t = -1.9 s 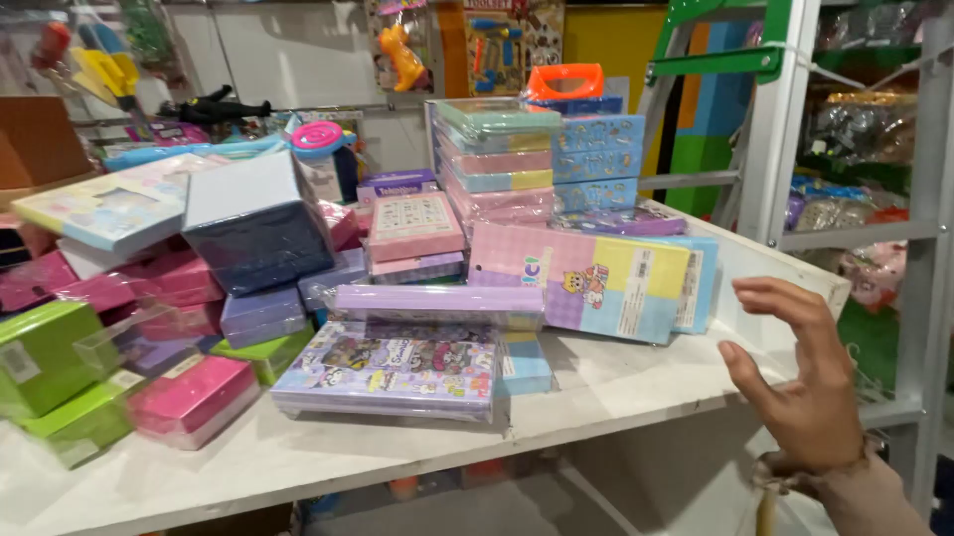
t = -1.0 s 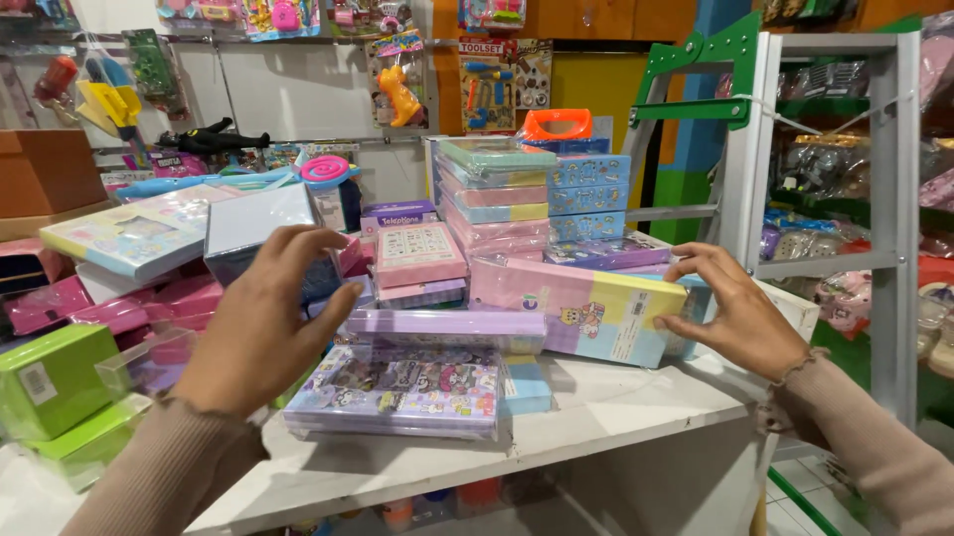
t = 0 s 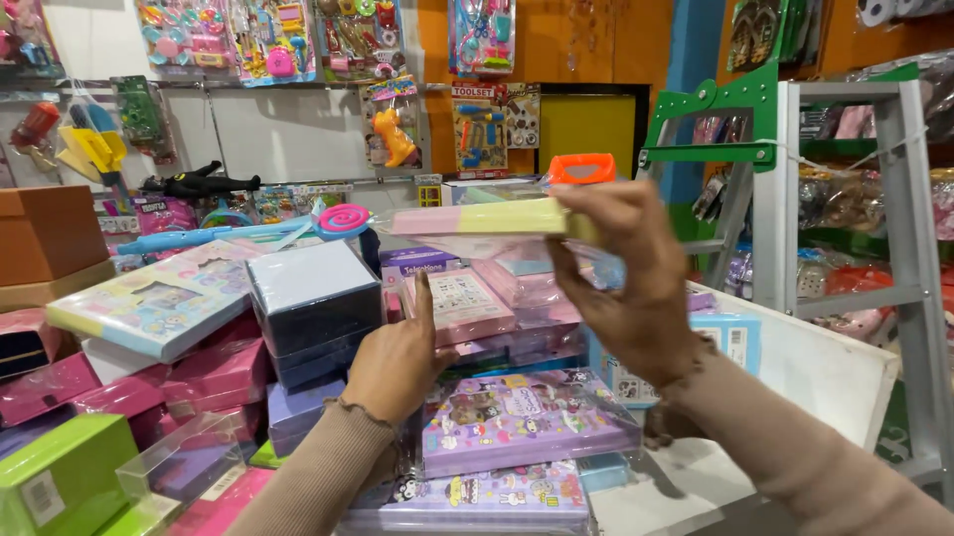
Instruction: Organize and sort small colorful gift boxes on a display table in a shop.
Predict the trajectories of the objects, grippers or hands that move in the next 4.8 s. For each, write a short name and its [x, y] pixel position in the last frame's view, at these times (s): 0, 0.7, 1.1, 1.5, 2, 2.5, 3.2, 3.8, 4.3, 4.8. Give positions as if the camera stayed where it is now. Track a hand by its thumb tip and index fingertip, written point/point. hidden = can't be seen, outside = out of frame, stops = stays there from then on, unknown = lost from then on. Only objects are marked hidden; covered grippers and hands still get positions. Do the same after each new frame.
pink and yellow flat box: [484, 223] [416, 291] [427, 285] [447, 309] stops
light blue flat box: [701, 354] [701, 354] [701, 354] [701, 354] [679, 360] [480, 224] [448, 277] stops
purple cartoon flat box: [529, 420] [529, 420] [529, 420] [529, 420] [529, 420] [529, 420] [529, 420] [529, 420] [517, 419] [477, 185]
left hand: [454, 359]/[416, 274] [444, 353]/[397, 286] [431, 336]/[423, 301] [443, 350]/[430, 296] [440, 342]/[427, 298] [432, 329]/[389, 268] [444, 329]/[430, 273] [439, 321]/[433, 282] [452, 332]/[430, 272] [449, 324]/[405, 268]
right hand: [557, 242]/[576, 189] [450, 339]/[428, 296] [466, 321]/[451, 283] [690, 274]/[693, 251] [761, 364]/[753, 322] [551, 245]/[566, 198] [494, 290]/[473, 238] [653, 440]/[598, 377] [631, 450]/[589, 388] [572, 221]/[580, 170]

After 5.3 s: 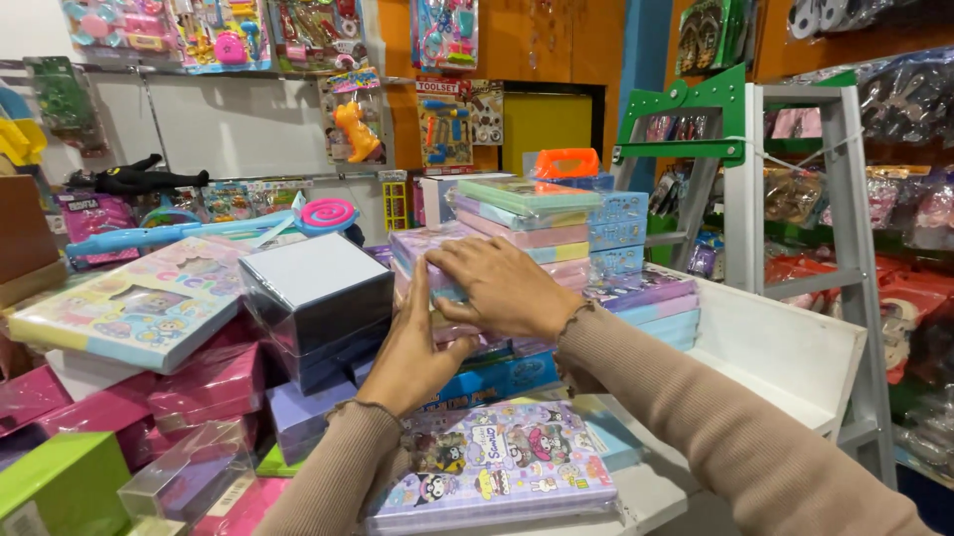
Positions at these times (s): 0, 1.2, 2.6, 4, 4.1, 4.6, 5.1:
purple cartoon flat box: [432, 250] [450, 277] stops
lavender checked Sanrio flat box: [489, 465] [499, 463] [431, 243] [441, 253] stops
purple and blue CICI flat box: [604, 432] [604, 432] [604, 432] [663, 242] [537, 187] [441, 220] [438, 223]
right hand: [439, 306]/[430, 251] [634, 489]/[545, 435] [450, 265]/[433, 229] [777, 301]/[774, 242] [677, 244]/[687, 193] [466, 254]/[467, 218] [473, 258]/[475, 222]

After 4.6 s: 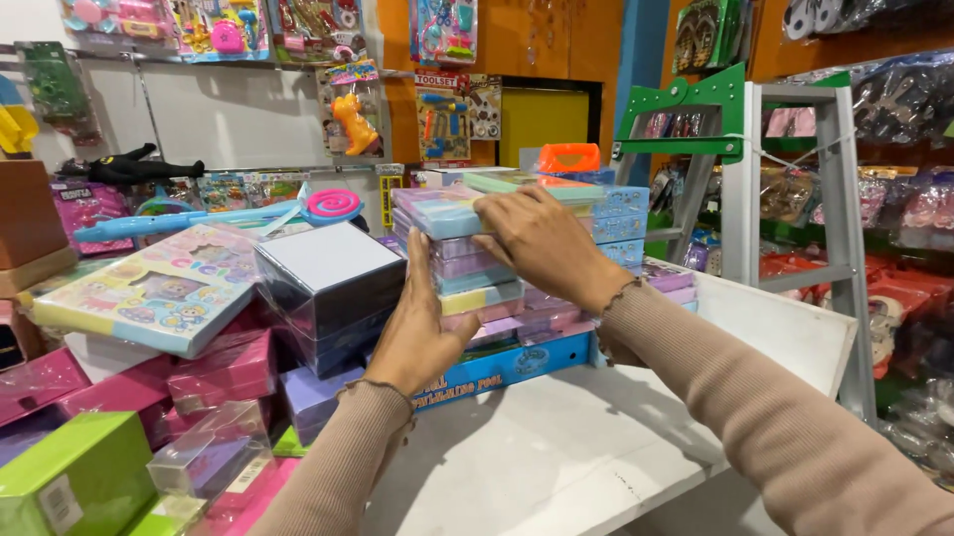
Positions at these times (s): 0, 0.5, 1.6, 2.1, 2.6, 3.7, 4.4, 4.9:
pastel CICI window box: [157, 286] [157, 286] [157, 286] [153, 261] [117, 187] [404, 184] [431, 186] [431, 186]
navy cube gift box: [329, 295] [329, 295] [329, 295] [329, 295] [329, 295] [329, 295] [298, 296] [258, 233]
left hand: [477, 318]/[412, 230] [473, 320]/[425, 229] [285, 368]/[209, 261] outside outside outside outside outside
right hand: [478, 244]/[480, 208] [485, 248]/[488, 212] [379, 343]/[347, 271] [62, 380]/[12, 262] [165, 206]/[129, 164] [394, 239]/[399, 190] [259, 323]/[268, 213] [224, 235]/[248, 167]

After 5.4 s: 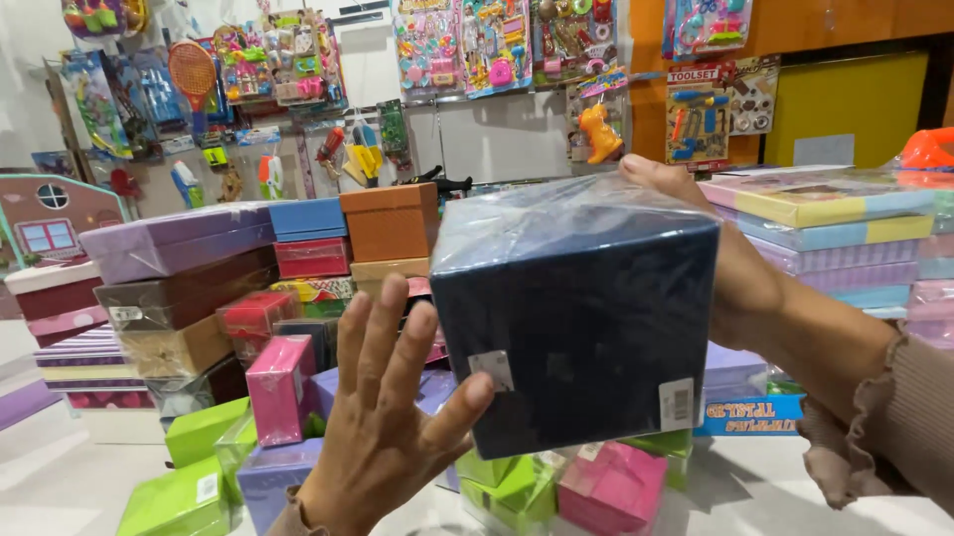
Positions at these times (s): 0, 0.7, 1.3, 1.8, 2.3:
navy cube gift box: [574, 313] [459, 217] [451, 191] [447, 253] [448, 248]
left hand: [473, 388]/[499, 371] [518, 352]/[388, 194] [445, 270]/[364, 136] [320, 374]/[249, 267] [321, 368]/[247, 265]
right hand: [637, 161]/[585, 219] [598, 206]/[676, 77] [517, 216]/[560, 110] [480, 251]/[512, 210] [480, 252]/[518, 205]

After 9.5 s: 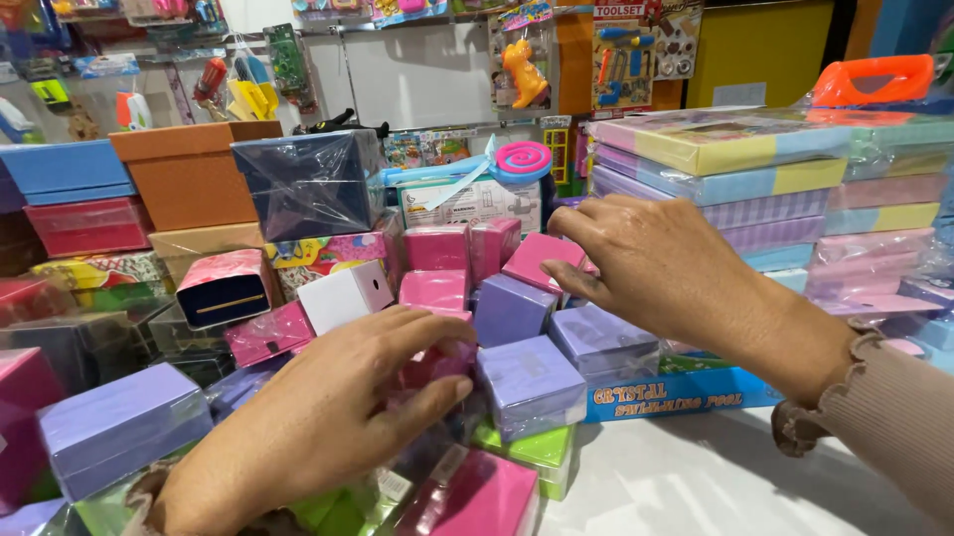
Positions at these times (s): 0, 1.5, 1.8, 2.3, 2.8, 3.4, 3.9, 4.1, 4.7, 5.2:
small pink gift box: [495, 246] [495, 246] [495, 246] [495, 246] [495, 246] [487, 240] [494, 203] [535, 214] [539, 224] [542, 221]
pink plastic-wrapped gift box: [437, 357] [443, 389] [444, 389] [451, 387] stops
left hand: [459, 402]/[473, 327] [458, 455]/[438, 342] [455, 453]/[437, 337] [459, 456]/[437, 336] [463, 457]/[437, 337] [459, 460]/[438, 336] [459, 457]/[437, 344] stops
right hand: [549, 275]/[564, 232] [541, 264]/[566, 253] [557, 247]/[561, 245] [551, 252]/[559, 252] [556, 245]/[563, 243] [504, 220]/[492, 211] [520, 221]/[520, 178] [550, 203]/[537, 170] [549, 217]/[541, 205] [548, 208]/[545, 206]

